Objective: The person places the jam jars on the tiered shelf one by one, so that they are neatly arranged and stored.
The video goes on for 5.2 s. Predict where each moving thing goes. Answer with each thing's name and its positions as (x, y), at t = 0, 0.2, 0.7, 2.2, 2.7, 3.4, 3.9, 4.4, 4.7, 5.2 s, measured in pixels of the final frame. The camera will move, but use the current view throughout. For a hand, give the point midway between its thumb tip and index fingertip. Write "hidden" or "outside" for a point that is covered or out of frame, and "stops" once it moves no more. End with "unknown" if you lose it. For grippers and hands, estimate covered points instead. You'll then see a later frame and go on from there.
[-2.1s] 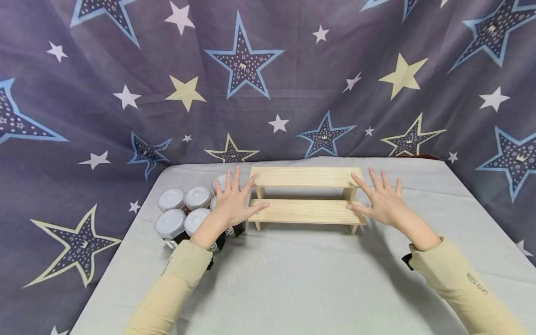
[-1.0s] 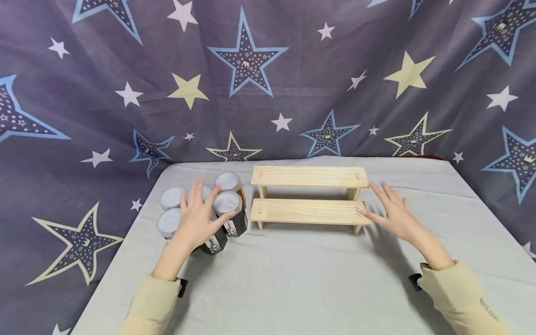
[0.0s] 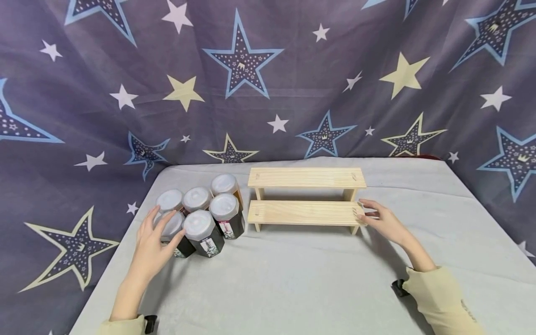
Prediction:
dark jam jar with white lid: (175, 234) (175, 234) (175, 234) (174, 235) (166, 228) (157, 208) (175, 195) (203, 184) (220, 180) (252, 176)
left hand: (176, 222) (173, 224) (172, 227) (171, 224) (161, 218) (153, 195) (171, 179) (200, 168) (218, 164) (251, 161)

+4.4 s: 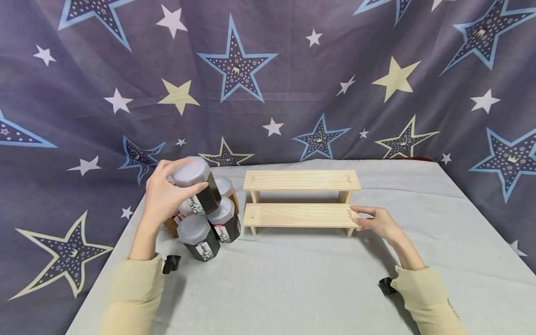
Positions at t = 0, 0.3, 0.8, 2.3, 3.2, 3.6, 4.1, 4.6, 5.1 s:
dark jam jar with white lid: (198, 186) (214, 182) (247, 178) (326, 162) (335, 161) stops
left hand: (194, 171) (213, 167) (246, 163) (329, 148) (337, 147) (332, 149) (319, 161) (307, 176) (291, 190)

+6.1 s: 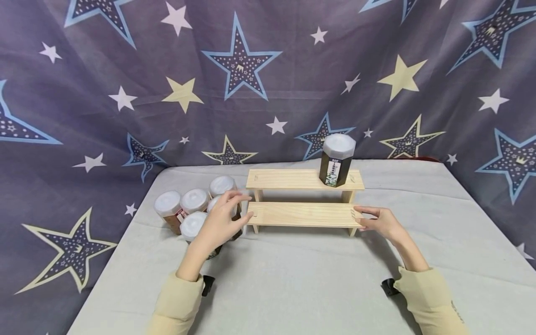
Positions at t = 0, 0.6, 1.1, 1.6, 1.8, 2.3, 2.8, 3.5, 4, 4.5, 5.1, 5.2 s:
dark jam jar with white lid: (199, 234) (199, 234) (199, 234) (199, 234) (199, 234) (199, 234) (202, 235) (201, 236) (195, 231) (204, 229) (220, 228) (224, 226)
left hand: (247, 206) (223, 211) (207, 216) (200, 222) (199, 222) (200, 222) (201, 223) (200, 224) (194, 218) (202, 215) (220, 213) (223, 212)

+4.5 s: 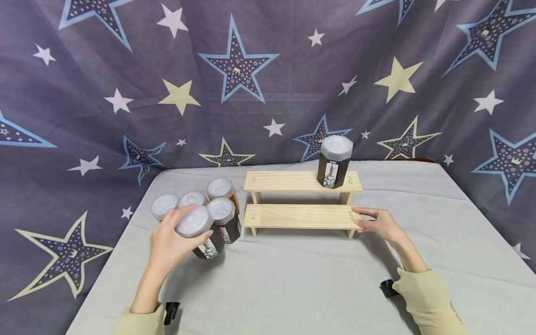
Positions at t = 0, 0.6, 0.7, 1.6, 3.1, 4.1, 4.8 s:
dark jam jar with white lid: (201, 233) (217, 231) (221, 229) (246, 214) (286, 167) (304, 166) (302, 165)
left hand: (199, 218) (217, 216) (220, 215) (247, 198) (289, 151) (307, 151) (304, 150)

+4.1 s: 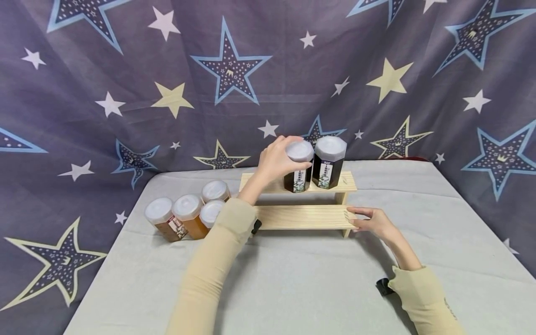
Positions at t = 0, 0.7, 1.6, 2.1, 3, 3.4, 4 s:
left hand: (301, 152) (298, 151) (280, 157) (267, 169) (240, 190) (228, 198) (216, 208)

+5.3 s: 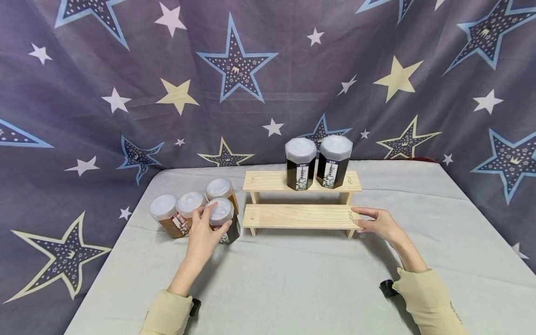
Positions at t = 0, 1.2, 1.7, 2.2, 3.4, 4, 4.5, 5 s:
dark jam jar with pink label: (223, 221) (223, 221) (223, 223) (223, 223) (232, 197) (243, 185) (253, 175) (264, 167)
left hand: (219, 212) (221, 214) (222, 215) (223, 213) (229, 186) (239, 172) (249, 162) (262, 155)

